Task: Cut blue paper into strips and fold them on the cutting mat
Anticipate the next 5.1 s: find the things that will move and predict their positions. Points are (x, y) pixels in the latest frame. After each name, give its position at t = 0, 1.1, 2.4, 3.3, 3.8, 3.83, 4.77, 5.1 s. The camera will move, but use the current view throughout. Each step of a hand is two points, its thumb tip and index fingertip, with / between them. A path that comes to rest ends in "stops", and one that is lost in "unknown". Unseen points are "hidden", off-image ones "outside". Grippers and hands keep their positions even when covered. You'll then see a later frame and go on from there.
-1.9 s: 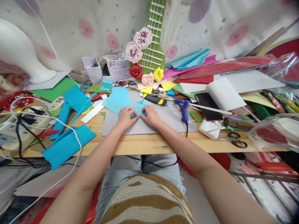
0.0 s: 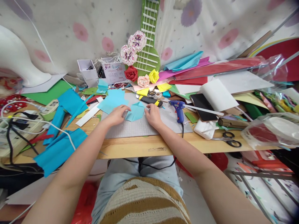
left hand: (121, 117)/(130, 112) (129, 103)/(125, 99) (137, 116)/(135, 113) (137, 116)/(136, 116) (132, 118)/(136, 116) (132, 118)/(136, 116) (132, 118)/(133, 116) (129, 119)/(129, 114)
right hand: (146, 110)/(146, 108) (150, 113)/(144, 112) (141, 117)/(139, 115) (141, 116)/(139, 114) (141, 117)/(139, 114) (141, 117)/(139, 114) (144, 115)/(141, 116) (145, 116)/(142, 117)

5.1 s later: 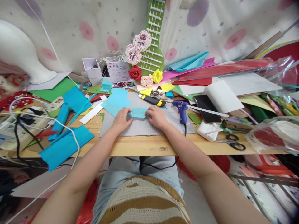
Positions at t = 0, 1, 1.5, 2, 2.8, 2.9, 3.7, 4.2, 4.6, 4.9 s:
left hand: (131, 118)/(132, 113) (132, 114)/(131, 109) (132, 114)/(131, 110) (131, 114)/(134, 114) (138, 115)/(134, 114) (137, 115)/(134, 114) (129, 114)/(128, 114) (131, 114)/(129, 116) stops

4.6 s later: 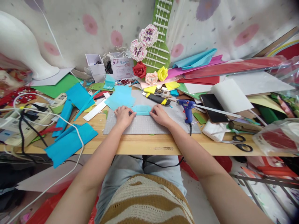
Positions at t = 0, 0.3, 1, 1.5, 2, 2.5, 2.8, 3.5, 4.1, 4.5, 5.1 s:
small light blue folded paper: (142, 110) (142, 110) (143, 110) (145, 109) (143, 110) (142, 110) (142, 110) (142, 109) (145, 101) (148, 110) (146, 109)
left hand: (135, 113)/(133, 114) (136, 113)/(133, 114) (135, 113)/(139, 112) (148, 112)/(141, 113) (138, 113)/(137, 112) (135, 114)/(133, 108) (133, 113)/(130, 108) (134, 109)/(133, 105) unknown
right hand: (150, 113)/(151, 113) (150, 112)/(150, 114) (150, 113)/(148, 111) (150, 113)/(148, 112) (148, 112)/(149, 113) (150, 114)/(152, 107) (152, 114)/(154, 106) (158, 110)/(155, 107) (151, 106)/(155, 102) (155, 110)/(153, 105) (154, 110)/(149, 108)

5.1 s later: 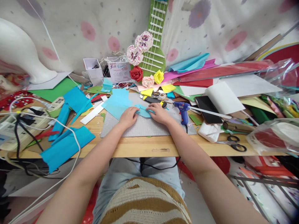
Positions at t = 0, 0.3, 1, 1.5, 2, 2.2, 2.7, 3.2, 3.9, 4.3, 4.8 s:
left hand: (135, 115)/(140, 111) (134, 115)/(140, 110) (136, 117)/(137, 117) (136, 115)/(136, 113) (137, 114)/(134, 110) (136, 114)/(134, 109) (136, 114)/(134, 109) (138, 114)/(139, 115) (147, 113)/(139, 112) (137, 115)/(129, 110) (134, 115)/(128, 111)
right hand: (151, 113)/(146, 111) (151, 117)/(149, 115) (151, 116)/(149, 116) (151, 114)/(150, 114) (150, 113)/(149, 112) (151, 114)/(149, 112) (151, 113)/(149, 111) (151, 114)/(149, 113) (151, 114)/(151, 113) (151, 114)/(152, 112) (152, 113)/(154, 111)

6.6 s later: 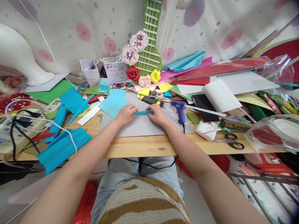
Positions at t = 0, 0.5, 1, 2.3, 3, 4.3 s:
small light blue folded paper: (143, 113) (142, 114) (142, 114) (142, 114) (142, 115) (139, 118)
left hand: (133, 113)/(138, 113) (136, 117)/(139, 116) (138, 116)/(141, 111) (145, 119)/(141, 120) (146, 117)/(143, 120) (149, 112)/(148, 115)
right hand: (150, 114)/(146, 111) (148, 116)/(145, 114) (147, 113)/(145, 113) (144, 114)/(147, 110) (143, 112)/(145, 112) unknown

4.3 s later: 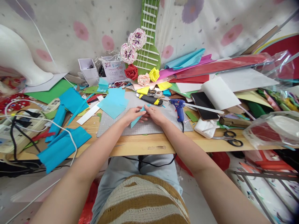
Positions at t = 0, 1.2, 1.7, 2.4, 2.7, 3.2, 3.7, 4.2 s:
small light blue folded paper: (138, 117) (140, 116) (141, 115) (145, 110) (145, 109) (146, 108) stops
left hand: (148, 111)/(147, 114) (146, 110)/(148, 116) (146, 112)/(147, 118) (144, 115)/(145, 121) (144, 114)/(145, 118) (146, 111)/(146, 115) (148, 115)/(146, 117) (143, 122)/(144, 117)

